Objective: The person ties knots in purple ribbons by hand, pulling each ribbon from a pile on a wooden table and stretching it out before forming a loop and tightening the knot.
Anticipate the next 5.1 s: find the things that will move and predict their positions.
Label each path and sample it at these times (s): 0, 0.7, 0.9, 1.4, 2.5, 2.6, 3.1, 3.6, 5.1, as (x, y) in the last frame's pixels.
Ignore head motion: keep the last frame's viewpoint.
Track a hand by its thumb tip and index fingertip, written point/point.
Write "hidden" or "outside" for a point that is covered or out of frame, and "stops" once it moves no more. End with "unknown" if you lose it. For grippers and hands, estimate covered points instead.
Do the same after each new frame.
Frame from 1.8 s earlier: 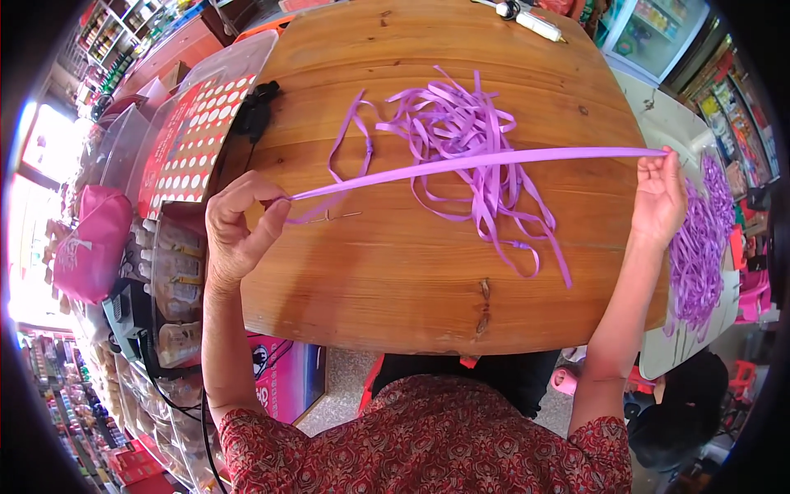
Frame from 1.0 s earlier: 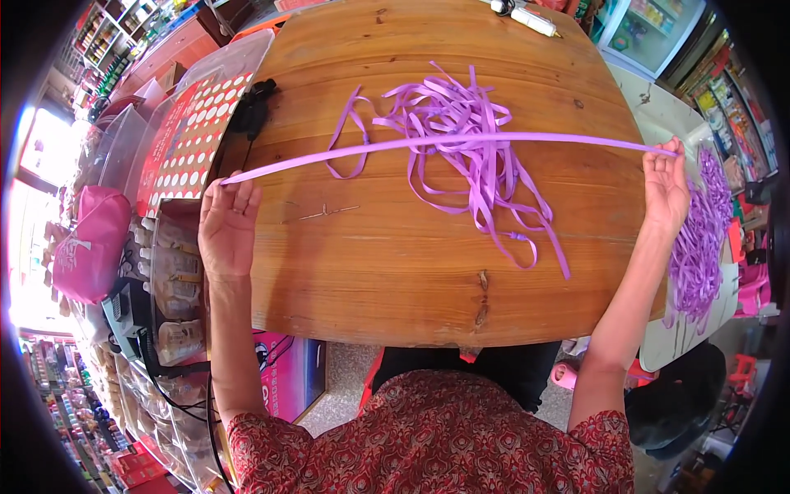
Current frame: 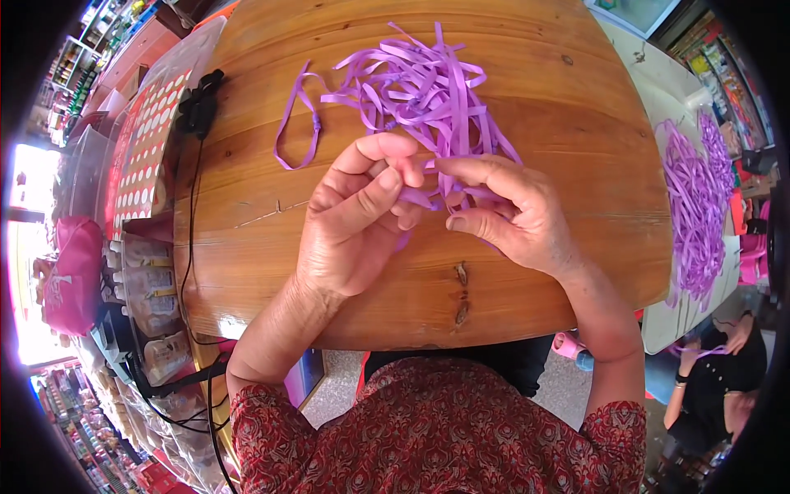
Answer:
purple ribbon: (426, 198) (447, 206) (445, 208) (450, 211) (458, 223) (460, 225) (461, 231) (463, 244) (472, 263)
left hand: (394, 177)/(407, 146) (426, 202)/(430, 170) (442, 221)/(443, 196) (441, 227)/(444, 209) (447, 238)/(454, 223) (448, 238)/(455, 221) (449, 242)/(455, 227) (451, 257)/(456, 233) (463, 282)/(456, 253)
right hand: (454, 219)/(447, 171) (457, 218)/(463, 203) (459, 215)/(462, 200) (463, 218)/(454, 185) (465, 233)/(474, 214) (466, 235)/(476, 215) (465, 244)/(477, 223) (467, 253)/(473, 232) (470, 291)/(485, 248)

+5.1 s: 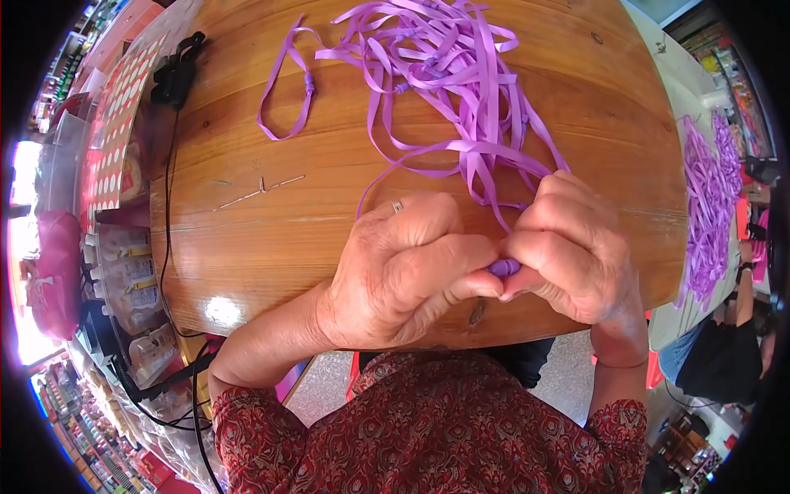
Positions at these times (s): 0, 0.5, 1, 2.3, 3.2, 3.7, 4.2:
purple ribbon: (504, 267) (498, 294) (503, 342) (558, 151) (701, 199) hidden hidden
purple ribbon: hidden hidden hidden hidden hidden (530, 170) (565, 131)
left hand: (492, 289)/(487, 255) (475, 317)/(473, 284) (460, 351)/(471, 328) (405, 153)/(401, 102) (398, 155)/(402, 121) (419, 147)/(416, 137) (437, 147)/(428, 139)
right hand: (497, 299)/(519, 249) (500, 320)/(517, 280) (488, 364)/(511, 335) (580, 162)/(559, 188) (707, 208)/(710, 199) (547, 178)/(553, 165) (583, 155)/(576, 144)

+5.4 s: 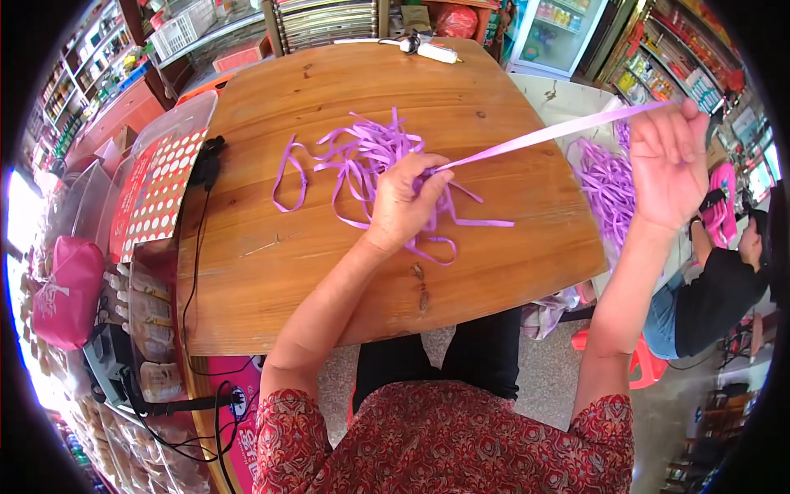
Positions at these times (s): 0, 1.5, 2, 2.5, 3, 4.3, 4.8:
purple ribbon: (531, 138) (432, 186) (428, 185) (435, 175) (433, 176) (438, 194) (436, 187)
left hand: (448, 177)/(446, 161) (420, 188)/(420, 188) (418, 188)/(417, 188) (421, 183)/(419, 177) (432, 188)/(433, 181) (434, 197)/(433, 197) (433, 191)/(432, 191)
right hand: (700, 117)/(692, 103) (445, 188)/(442, 180) (450, 192)/(440, 182) (459, 188)/(439, 173) (442, 193)/(433, 176) (447, 199)/(443, 177) (447, 194)/(448, 187)

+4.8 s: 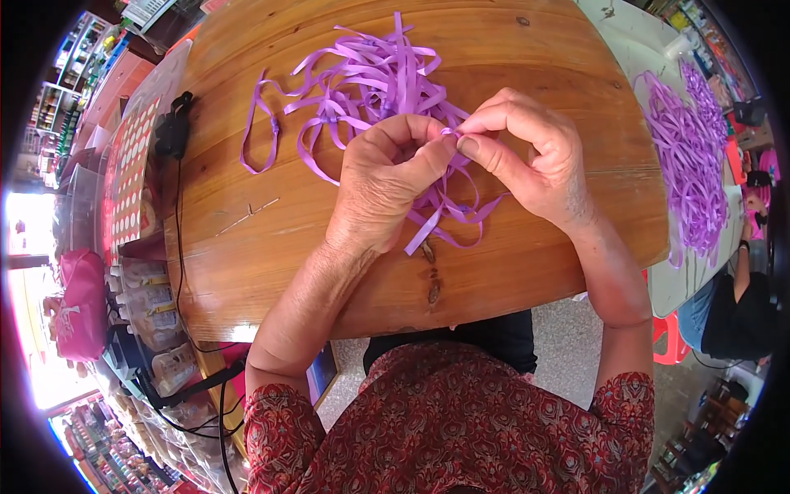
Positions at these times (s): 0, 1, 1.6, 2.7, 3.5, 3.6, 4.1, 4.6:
purple ribbon: (452, 133) (451, 135) (471, 148) (458, 156) (431, 119) (419, 148) (394, 197) (372, 91)
left hand: (447, 141)/(446, 139) (447, 147)/(447, 136) (467, 167)/(471, 143) (442, 148)/(446, 147) (390, 136)/(405, 129) (380, 160)/(395, 154) (344, 125)/(349, 121) (255, 87)/(230, 71)
right hand: (470, 146)/(471, 134) (478, 148)/(473, 134) (491, 147)/(491, 142) (475, 157)/(476, 140) (422, 230)/(402, 145) (422, 237)/(403, 186) (423, 239)/(421, 233) (475, 128)/(466, 117)

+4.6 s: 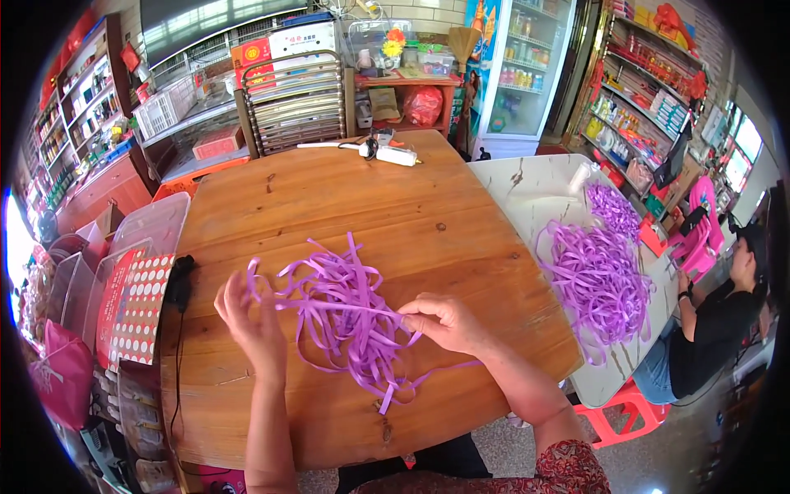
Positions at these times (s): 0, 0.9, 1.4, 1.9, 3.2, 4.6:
purple ribbon: (339, 306) (394, 336) (395, 346) (389, 332) (419, 324) (406, 336)
left hand: (265, 291)/(249, 275) (377, 336)/(374, 314) (394, 351)/(396, 336) (371, 333)/(371, 324) (407, 330)/(407, 315) (392, 330)/(392, 323)
right hand: (404, 326)/(398, 319) (401, 341)/(391, 320) (398, 346)/(387, 325) (403, 343)/(391, 326) (420, 322)/(417, 314) (418, 344)/(411, 338)

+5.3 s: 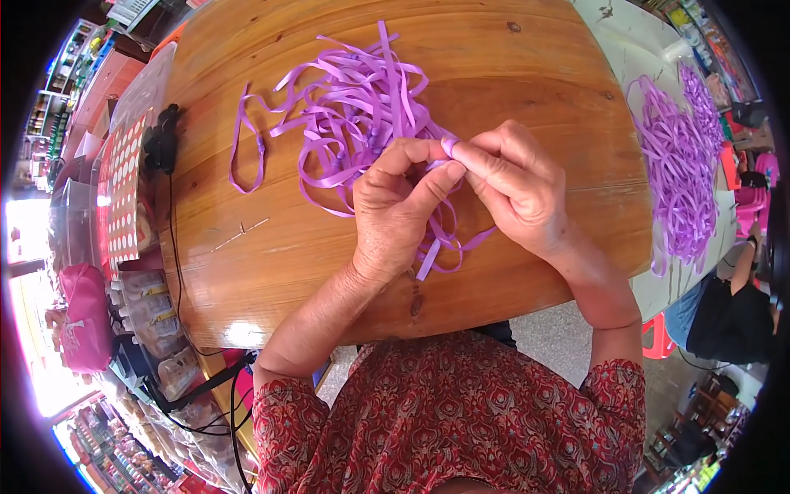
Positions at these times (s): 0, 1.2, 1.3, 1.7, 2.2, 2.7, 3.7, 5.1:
purple ribbon: (449, 147) (458, 163) (457, 163) (457, 165) (446, 155) (446, 156) (450, 166) (462, 171)
left hand: (451, 166)/(448, 153) (447, 163)/(451, 166) (449, 165)/(453, 167) (453, 170)/(455, 168) (440, 157)/(445, 157) (438, 159)/(442, 153) (446, 166)/(447, 165) (454, 179)/(454, 164)
right hand: (467, 166)/(454, 144) (471, 172)/(460, 150) (469, 174)/(463, 145) (471, 175)/(477, 158) (470, 170)/(467, 155) (468, 174)/(468, 158) (472, 162)/(468, 159) (479, 164)/(474, 173)

